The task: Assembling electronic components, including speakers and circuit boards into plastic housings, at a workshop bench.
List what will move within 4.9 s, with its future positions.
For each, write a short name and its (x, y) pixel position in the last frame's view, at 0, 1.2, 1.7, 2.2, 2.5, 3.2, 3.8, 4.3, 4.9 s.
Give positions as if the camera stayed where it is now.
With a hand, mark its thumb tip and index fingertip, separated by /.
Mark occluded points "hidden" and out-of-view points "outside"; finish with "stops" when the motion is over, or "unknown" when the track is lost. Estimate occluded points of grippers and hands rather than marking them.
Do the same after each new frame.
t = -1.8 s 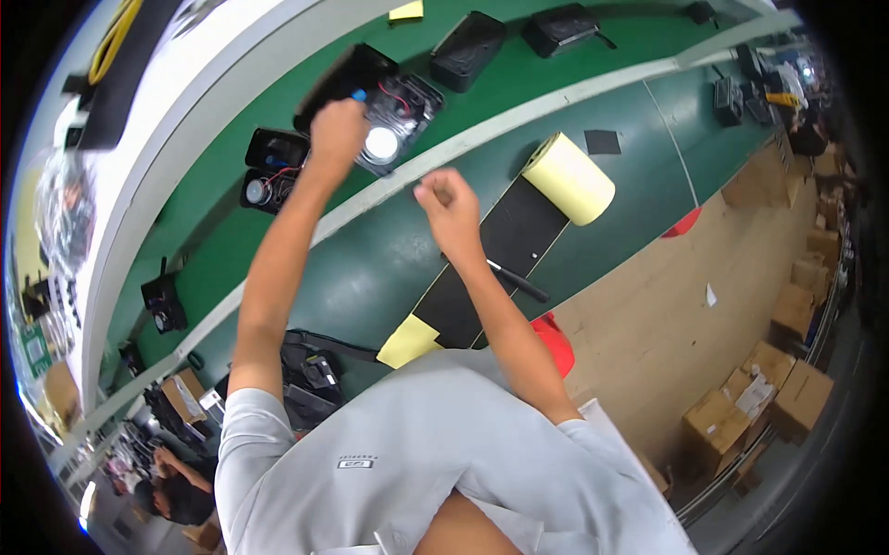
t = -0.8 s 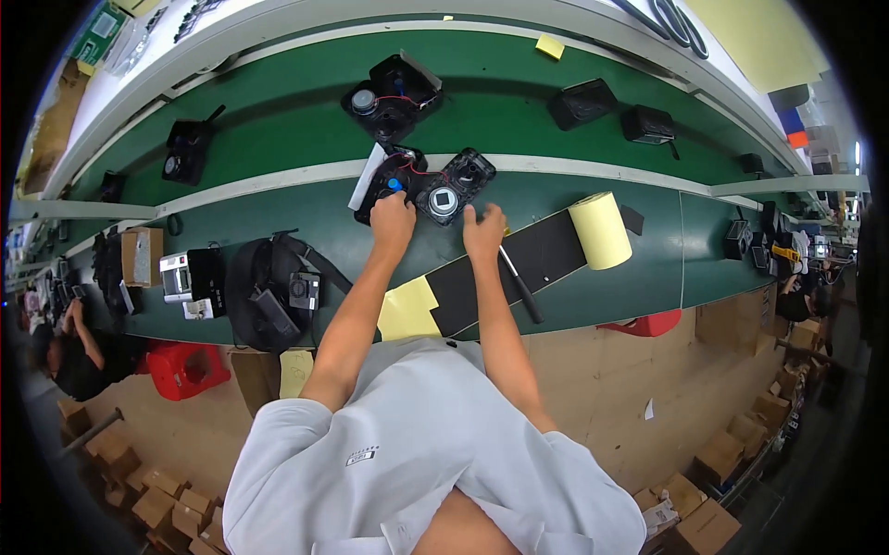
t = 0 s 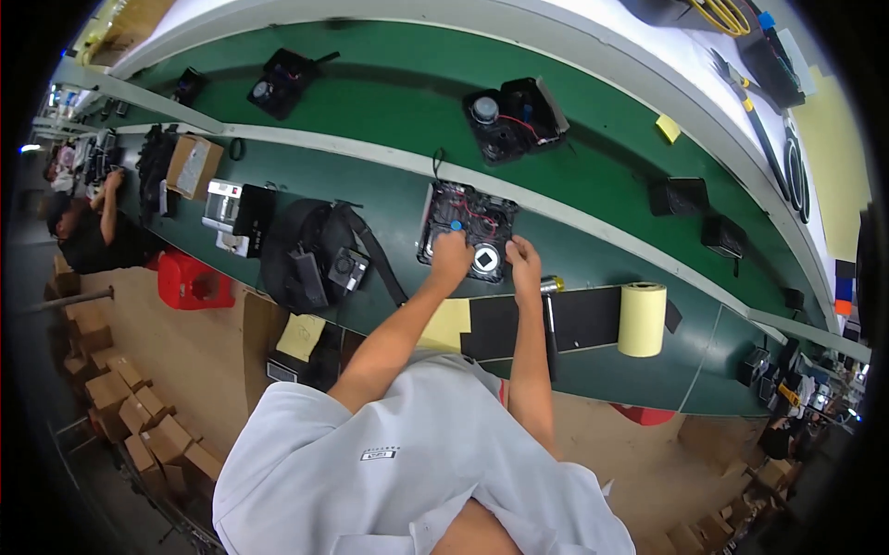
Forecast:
black plastic speaker radio housing: (468, 230) (504, 233) (492, 220) (485, 219) (485, 218) (486, 219) (485, 219) (499, 236) (482, 252)
small black foam pad: (486, 258) (456, 248) hidden hidden hidden hidden hidden hidden hidden
left hand: (471, 246)/(463, 242) (481, 221)/(489, 220) (474, 208)/(475, 184) (476, 214)/(467, 182) (478, 216)/(467, 185) (479, 216)/(466, 185) (457, 196)/(461, 190) (468, 214)/(458, 213) (458, 206)/(453, 212)
right hand: (511, 245)/(515, 240) (525, 234)/(529, 225) (491, 220)/(523, 200) (477, 227)/(508, 199) (474, 227)/(502, 197) (475, 232)/(499, 198) (469, 239)/(496, 203) (537, 203)/(546, 218) (528, 232)/(524, 239)

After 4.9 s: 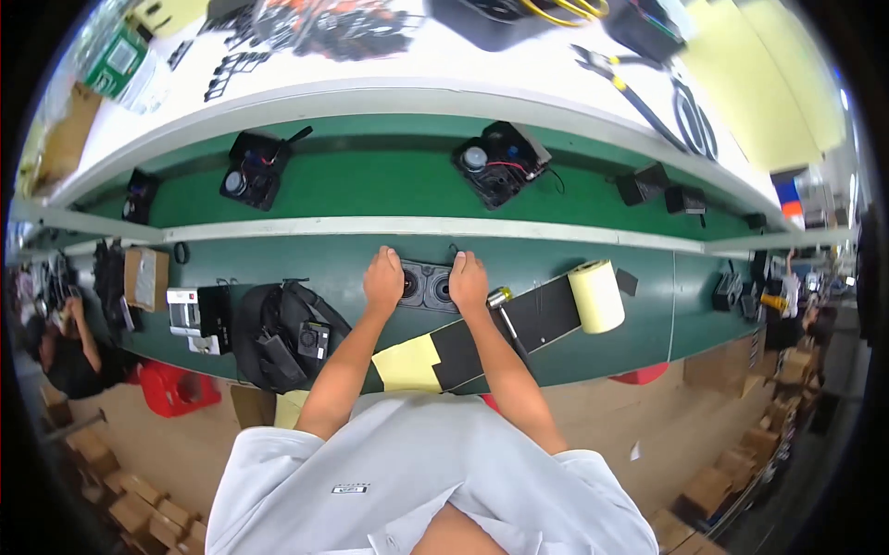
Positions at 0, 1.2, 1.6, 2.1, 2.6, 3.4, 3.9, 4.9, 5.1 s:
black plastic speaker radio housing: (426, 284) (441, 280) (455, 297) (404, 306) (416, 304) (428, 310) (420, 309) stops
left hand: (392, 250)/(389, 255) (437, 261)/(436, 242) (433, 281)/(432, 260) (355, 279)/(346, 273) (381, 301)/(370, 290) (410, 302)/(396, 276) (443, 296)/(435, 276) stops
right hand: (463, 252)/(462, 259) (501, 326)/(511, 319) (459, 278)/(476, 267) (423, 329)/(422, 283) (452, 323)/(449, 297) (458, 320)/(461, 304) (501, 317)/(506, 321) (502, 312)/(516, 308) (455, 298)/(470, 283)

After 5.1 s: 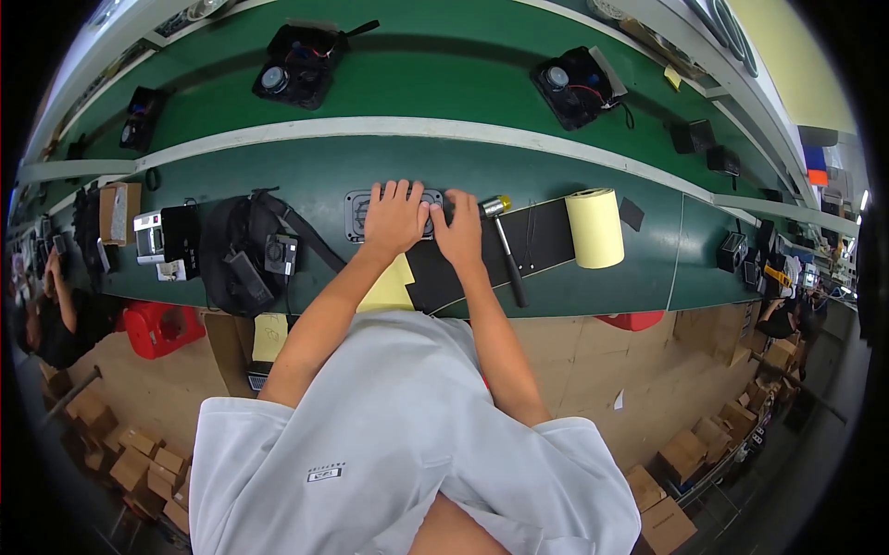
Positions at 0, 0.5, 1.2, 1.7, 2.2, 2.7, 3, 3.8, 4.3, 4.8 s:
black plastic speaker radio housing: (394, 215) (414, 199) (454, 109) hidden hidden hidden (533, 66) stops
black plastic speaker radio housing: (578, 87) (578, 87) (578, 87) (578, 87) (597, 129) (605, 150) (628, 117) (358, 205) (360, 206) (369, 201)
small black foam pad: hidden hidden hidden hidden hidden hidden hidden hidden (425, 298) (379, 242)
left hand: (424, 206)/(417, 188) (407, 192)/(397, 177) (338, 114)/(353, 117) (398, 154)/(406, 159) (386, 191)/(396, 199) (385, 226)/(390, 230) (380, 233)/(385, 233) (383, 277)/(378, 277) (389, 291)/(383, 284) (356, 237)/(350, 234)
right hand: (437, 209)/(455, 193) (431, 239)/(423, 269) (379, 124)/(419, 116) (488, 41)/(500, 57) (584, 74)/(578, 78) (601, 120)/(610, 114) (615, 123)/(629, 119) (386, 253)/(378, 236) (421, 290)/(424, 288) (399, 237)/(417, 224)

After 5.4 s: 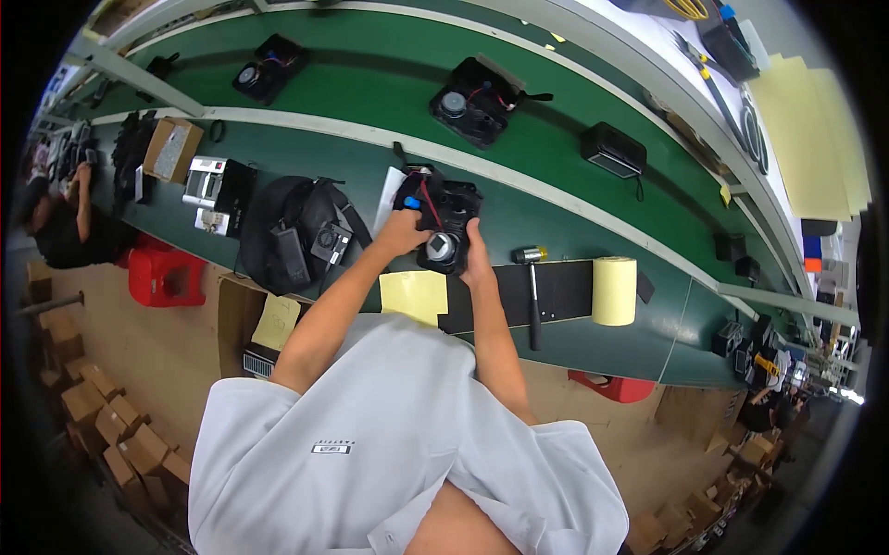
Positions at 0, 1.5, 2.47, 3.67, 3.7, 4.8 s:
black plastic speaker radio housing: (432, 218) (460, 211) (459, 207) (473, 251) (471, 254) (436, 204)
left hand: (431, 235)/(417, 230) (434, 201)/(439, 191) (433, 208)/(425, 173) (447, 232)/(434, 227) (444, 230)/(433, 226) (401, 185)/(396, 195)
right hand: (481, 218)/(462, 214) (451, 199)/(491, 182) (426, 209)/(461, 178) (510, 205)/(514, 210) (511, 210)/(514, 216) (446, 205)/(468, 206)

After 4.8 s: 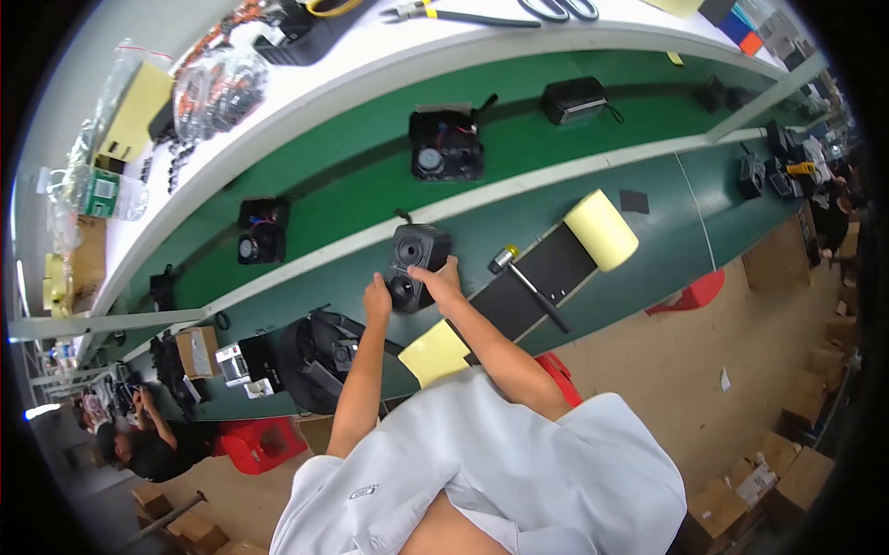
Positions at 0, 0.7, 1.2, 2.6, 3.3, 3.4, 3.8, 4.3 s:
black plastic speaker radio housing: (417, 265) (402, 258) (399, 280) (383, 305) (389, 306) (385, 307) (387, 301) (394, 258)
yellow-tipped mallet with black handle: (532, 289) (532, 289) (532, 289) (457, 309) (532, 290) (532, 291) stops
left hand: (374, 273)/(379, 280) (406, 277)/(396, 248) (409, 289)/(379, 261) (418, 322)/(401, 273) (427, 317)/(405, 269) (427, 314)/(411, 269) (423, 310)/(404, 270) (390, 301)/(363, 263)
right hand: (412, 268)/(434, 254) (426, 267)/(427, 244) (480, 280)/(482, 271) (448, 298)/(451, 307) (520, 280)/(530, 281) (522, 281)/(533, 275) (437, 312)/(440, 309) (386, 264)/(388, 268)

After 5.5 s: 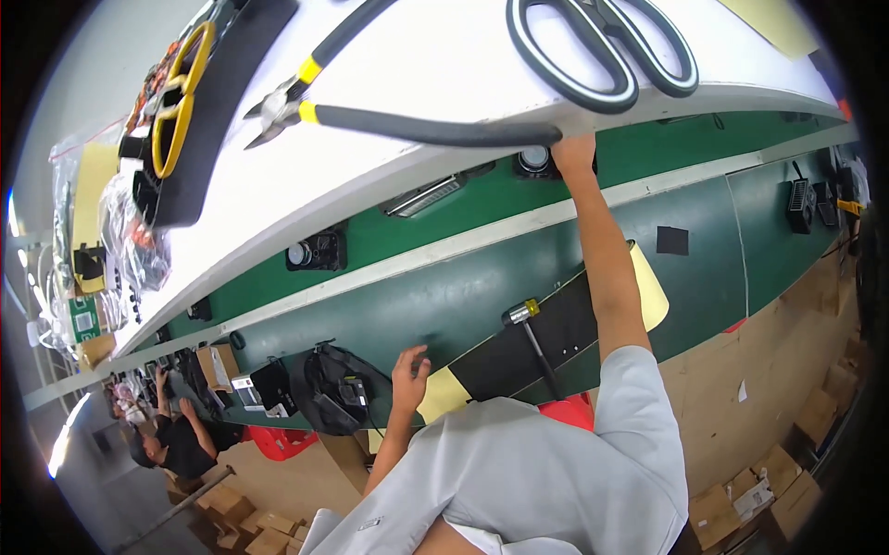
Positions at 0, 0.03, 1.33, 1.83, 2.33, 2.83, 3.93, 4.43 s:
black plastic speaker radio housing: (553, 158) (552, 157) (388, 342) stops
small black foam pad: hidden hidden hidden (481, 400) (481, 400) (489, 401) (428, 335) (419, 348)
left hand: (426, 360)/(424, 347) (427, 362)/(425, 349) (460, 385)/(449, 384) (458, 382)/(443, 381) (458, 381)/(446, 382) stops
right hand: (553, 137)/(559, 125) (554, 139)/(560, 128) (460, 377)/(450, 368) (486, 400)/(480, 391) (483, 386)/(477, 379) (500, 400)/(490, 388) (432, 331)/(439, 324) (428, 359)/(432, 349)

